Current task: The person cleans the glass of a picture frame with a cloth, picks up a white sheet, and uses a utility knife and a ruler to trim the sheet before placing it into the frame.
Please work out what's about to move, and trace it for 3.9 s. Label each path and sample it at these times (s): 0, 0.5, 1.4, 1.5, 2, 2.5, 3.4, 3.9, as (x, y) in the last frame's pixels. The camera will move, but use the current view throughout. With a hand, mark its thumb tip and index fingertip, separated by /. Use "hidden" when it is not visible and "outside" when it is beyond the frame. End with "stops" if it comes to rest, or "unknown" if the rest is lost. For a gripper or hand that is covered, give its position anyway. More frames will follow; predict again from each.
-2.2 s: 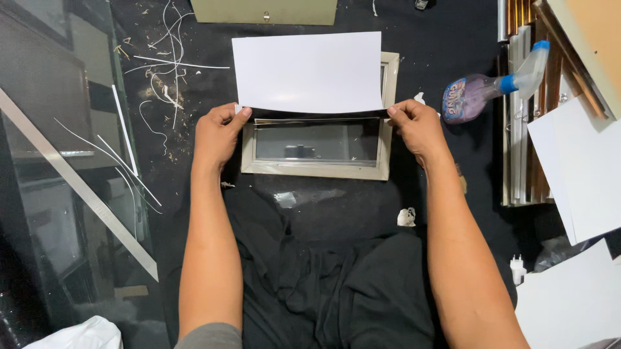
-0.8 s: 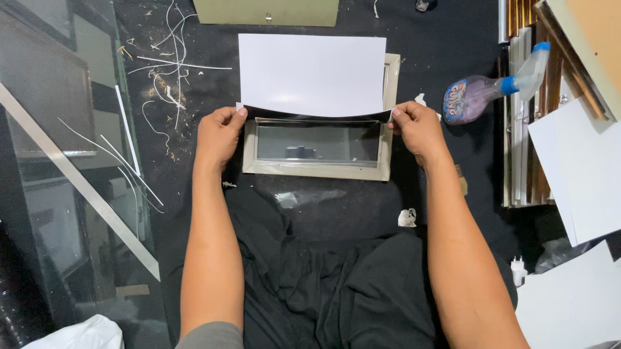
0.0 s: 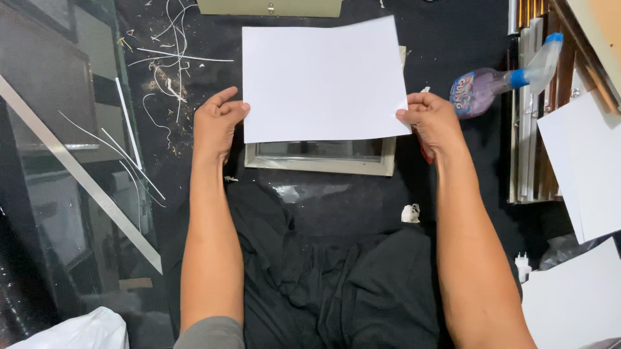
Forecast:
white glossy photo sheet: (323, 82) (326, 70) (327, 73) (327, 73) (329, 71) (331, 67) (331, 73) (273, 85)
left hand: (248, 107)/(233, 91) (251, 91)/(248, 81) (255, 91)/(250, 79) (255, 91)/(249, 79) (255, 93)/(256, 81) (250, 104)/(260, 88) (247, 107)/(260, 93) (178, 120)/(172, 86)
right hand: (396, 114)/(404, 101) (395, 108)/(401, 103) (394, 113)/(397, 109) (393, 113)/(397, 109) (397, 111)/(401, 107) (410, 125)/(401, 98) (415, 118)/(406, 101) (377, 123)/(381, 103)

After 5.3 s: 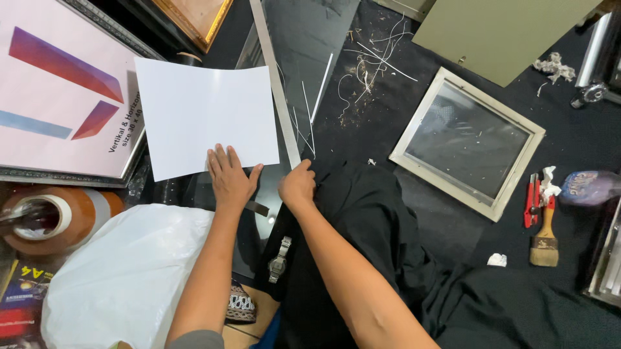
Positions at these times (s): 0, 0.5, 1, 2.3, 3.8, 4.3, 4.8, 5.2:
white glossy photo sheet: (209, 119) (208, 118) (228, 123) (222, 112) (263, 135) (256, 135) (252, 131) (252, 128)
long steel ruler: (277, 87) (275, 86) (278, 81) (285, 77) (259, 75) stops
left hand: (262, 165)/(230, 147) (277, 170)/(240, 143) (225, 155)/(172, 142) (259, 158)/(262, 142) (261, 138)/(256, 123) (268, 154)/(237, 138) (259, 150)/(218, 128) (273, 178)/(258, 150)
right hand: (287, 180)/(303, 169) (289, 181)/(305, 172) (288, 179)/(311, 167) (289, 164)/(299, 162) (279, 149)/(279, 145) (277, 156)/(291, 154) (274, 159)/(283, 157) (282, 152)/(287, 153)

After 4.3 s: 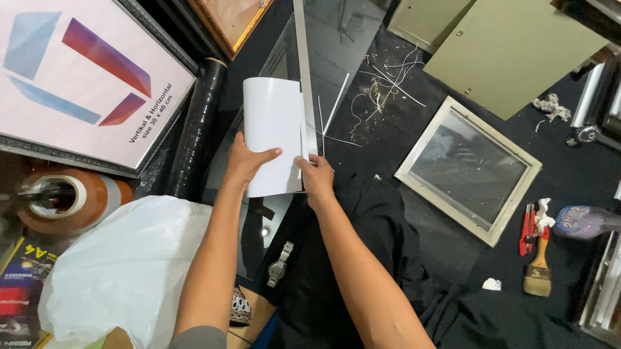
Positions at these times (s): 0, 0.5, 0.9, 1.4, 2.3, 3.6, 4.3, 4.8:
white glossy photo sheet: (274, 137) (269, 134) (269, 130) (265, 131) (269, 122) (266, 117) (268, 110) (287, 103)
long steel ruler: (306, 82) (306, 82) (306, 82) (297, 94) (283, 96) (290, 112) (298, 98) (312, 101)
left hand: (285, 155)/(255, 138) (274, 151)/(238, 126) (283, 180)/(273, 151) (281, 179)/(269, 152) (281, 168)/(273, 145) (275, 160)/(267, 140) (288, 160)/(274, 135) (297, 153)/(283, 130)
right hand: (292, 158)/(304, 159) (286, 162)/(295, 161) (295, 156)/(299, 158) (305, 179)/(321, 167) (291, 182)/(301, 163) (289, 186)/(297, 167) (293, 179)/(299, 158) (427, 149)/(435, 138)

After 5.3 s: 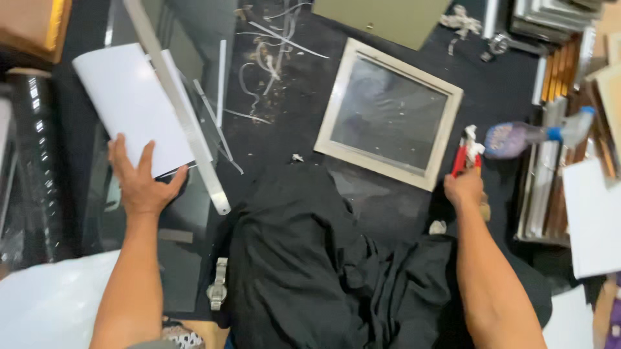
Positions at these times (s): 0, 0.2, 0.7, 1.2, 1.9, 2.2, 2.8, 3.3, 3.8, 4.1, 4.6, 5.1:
white glossy photo sheet: (138, 111) (149, 105) (139, 108) stops
long steel ruler: (177, 99) (177, 99) (177, 99) (174, 96) (178, 102) (179, 106) (181, 104) (185, 106) (186, 107) (189, 109) stops
red utility knife: (460, 161) (475, 175) (206, 144) (200, 170) (188, 177) stops
left hand: (182, 165)/(153, 144) (188, 158)/(161, 138) (173, 157)/(172, 138) (189, 164)/(173, 140) (188, 161)/(176, 138) (187, 160)/(178, 136) (189, 161)/(181, 135) stops
right hand: (450, 176)/(458, 174) (467, 195)/(476, 202) (181, 169)/(195, 168) (209, 193)/(216, 184) (206, 195)/(209, 186) stops

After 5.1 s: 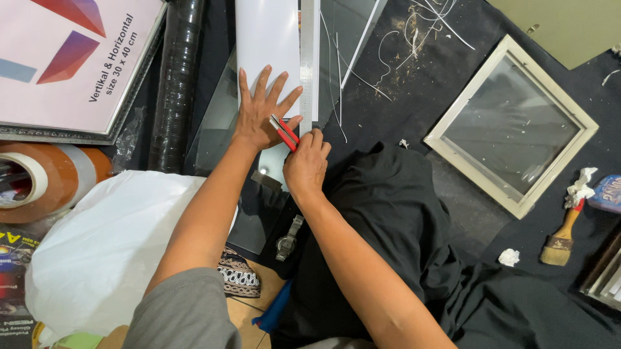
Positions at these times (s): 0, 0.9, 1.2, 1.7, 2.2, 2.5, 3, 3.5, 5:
long steel ruler: (307, 64) (307, 64) (308, 57) (309, 53) (305, 29) stops
red utility knife: (285, 133) (279, 135) (279, 133) (296, 130) (387, 123) (370, 92) (342, 25) outside (310, 98)
left hand: (302, 115)/(302, 88) (302, 116)/(302, 88) (302, 116)/(300, 84) (304, 117)/(306, 71) (298, 119)/(302, 64) (297, 119)/(302, 64) (292, 113)/(303, 63) (290, 87)/(307, 41) (302, 118)/(309, 43)
right hand: (297, 156)/(303, 146) (289, 156)/(298, 145) (286, 153)/(296, 145) (293, 141)/(299, 144) (378, 128)/(371, 115) (366, 105)/(364, 92) (335, 50)/(339, 40) (317, 38)/(324, 8) (319, 150)/(324, 106)

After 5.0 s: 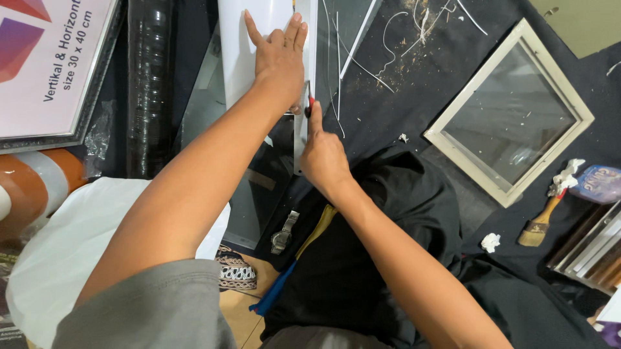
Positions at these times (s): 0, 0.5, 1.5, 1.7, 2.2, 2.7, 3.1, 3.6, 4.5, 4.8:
white glossy photo sheet: (264, 50) (266, 50) (257, 43) (258, 34) (255, 36) (245, 30) (293, 122) (312, 175) (303, 148) (299, 202)
long steel ruler: (305, 68) (305, 68) (305, 68) (305, 68) (333, 42) (341, 37) (377, 97) stops
red utility knife: (310, 109) (312, 141) (357, 113) (373, 121) stops
white paper offcut strip: hidden hidden (354, 71) (377, 79) stops
left hand: (295, 111)/(303, 24) (300, 114)/(303, 25) (294, 115)/(299, 25) (293, 112)/(300, 22) (270, 80)/(240, 46) (251, 78)/(217, 69) (276, 159)/(247, 134) (272, 192)/(268, 150) (302, 175)/(273, 147) (302, 225)/(302, 223)
right hand: (316, 152)/(321, 101) (315, 178)/(318, 133) (328, 144)/(353, 109) (290, 150)/(299, 121) (283, 149)/(293, 120) (299, 137)/(310, 114) (338, 145)/(342, 78) (346, 212)/(411, 94) (330, 154)/(344, 123) (351, 170)/(329, 163)

